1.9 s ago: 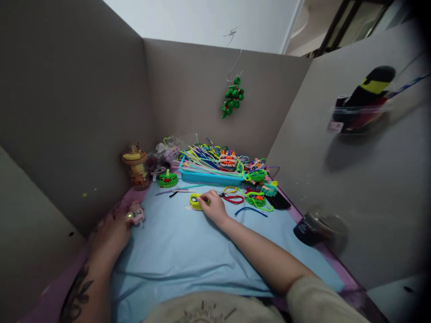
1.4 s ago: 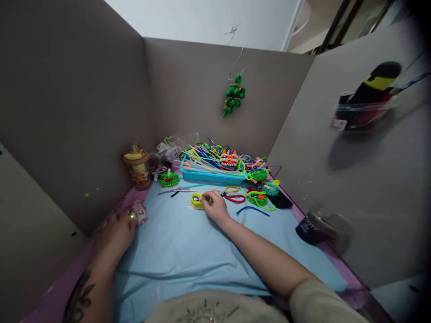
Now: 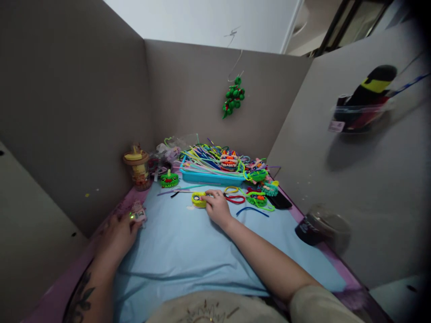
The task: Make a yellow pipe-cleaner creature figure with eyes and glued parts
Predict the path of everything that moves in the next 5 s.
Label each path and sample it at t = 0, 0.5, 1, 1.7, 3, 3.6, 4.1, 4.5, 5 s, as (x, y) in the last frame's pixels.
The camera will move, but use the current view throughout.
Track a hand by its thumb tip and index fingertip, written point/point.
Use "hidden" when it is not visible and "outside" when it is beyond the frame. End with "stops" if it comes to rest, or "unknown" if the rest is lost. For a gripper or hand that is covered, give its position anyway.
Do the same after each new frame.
pink pipe cleaner: hidden hidden hidden hidden (203, 166) (189, 156) (232, 207) (229, 212) (210, 198)
left hand: (139, 221)/(132, 222) (134, 217)/(128, 213) (180, 208)/(182, 201) (180, 199)/(184, 198) (183, 204)/(187, 202) (184, 204)/(187, 201) (182, 204)/(184, 206) (195, 207)/(196, 206) (186, 193)/(184, 195)
right hand: (209, 202)/(201, 199) (213, 199)/(208, 187) (222, 197)/(218, 185) (210, 168)/(207, 167) (192, 166)/(192, 167) (172, 144)/(171, 145) (206, 202)/(204, 204) (207, 208)/(205, 209) (217, 200)/(213, 193)

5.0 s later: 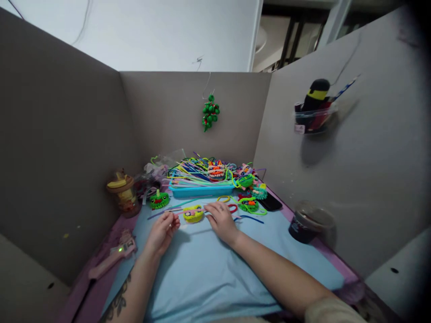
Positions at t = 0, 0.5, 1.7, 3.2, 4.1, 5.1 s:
pink pipe cleaner: (201, 214) (169, 190) (170, 198) (161, 235) (164, 238) (163, 240)
left hand: (175, 214)/(174, 217) (195, 228)/(187, 228) (195, 234)/(197, 229) (191, 229)/(194, 229) (194, 222)/(198, 221) (193, 223)/(196, 223)
right hand: (208, 216)/(204, 209) (192, 227)/(188, 224) (199, 227)/(199, 229) (196, 235)/(197, 234) (195, 219)/(195, 216) (196, 221)/(194, 221)

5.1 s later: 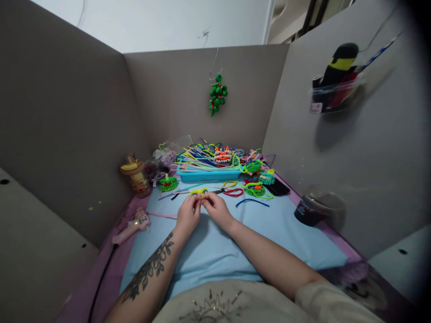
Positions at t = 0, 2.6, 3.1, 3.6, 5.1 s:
pink pipe cleaner: (172, 218) (187, 216) (187, 216) (187, 216) (177, 218)

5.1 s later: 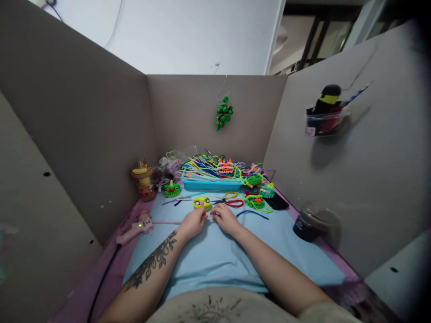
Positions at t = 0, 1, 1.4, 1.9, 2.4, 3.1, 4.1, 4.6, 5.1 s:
pink pipe cleaner: (178, 223) (173, 228) (178, 228) hidden hidden hidden hidden hidden (198, 229)

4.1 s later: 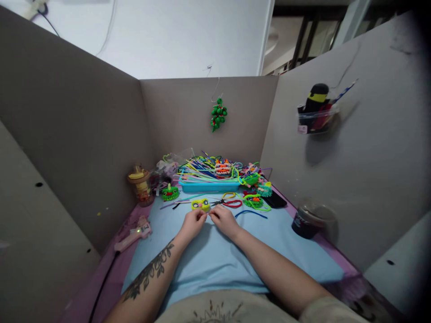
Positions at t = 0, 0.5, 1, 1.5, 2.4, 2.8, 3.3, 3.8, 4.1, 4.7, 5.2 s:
left hand: (206, 215)/(205, 219) (212, 216)/(212, 218) (210, 214)/(209, 220) (209, 215)/(207, 219) (209, 216)/(206, 219) (210, 215)/(208, 218) (206, 216)/(206, 219) (211, 214)/(208, 217) stops

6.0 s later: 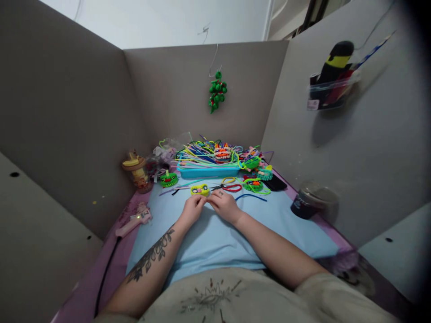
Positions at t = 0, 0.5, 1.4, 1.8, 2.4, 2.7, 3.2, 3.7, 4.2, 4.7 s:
pink pipe cleaner: hidden (203, 212) (203, 222) (191, 219) (173, 216) (174, 213) (169, 220) (170, 221) (175, 214) (172, 217)
left hand: (206, 199)/(208, 204) (209, 197)/(209, 199) (211, 200)/(207, 198) (211, 200)/(208, 200) (209, 205)/(210, 204) (210, 207)/(212, 207) (208, 199)/(207, 203) (210, 202)/(208, 201) (208, 203)/(210, 202) (207, 200)/(208, 200)
right hand: (209, 201)/(206, 201) (213, 196)/(210, 198) (208, 197)/(210, 200) (209, 198)/(211, 200) (208, 204)/(211, 205) (210, 208)/(214, 206) (209, 199)/(207, 201) (210, 199)/(209, 203) (212, 206)/(212, 204) (210, 199)/(208, 200)

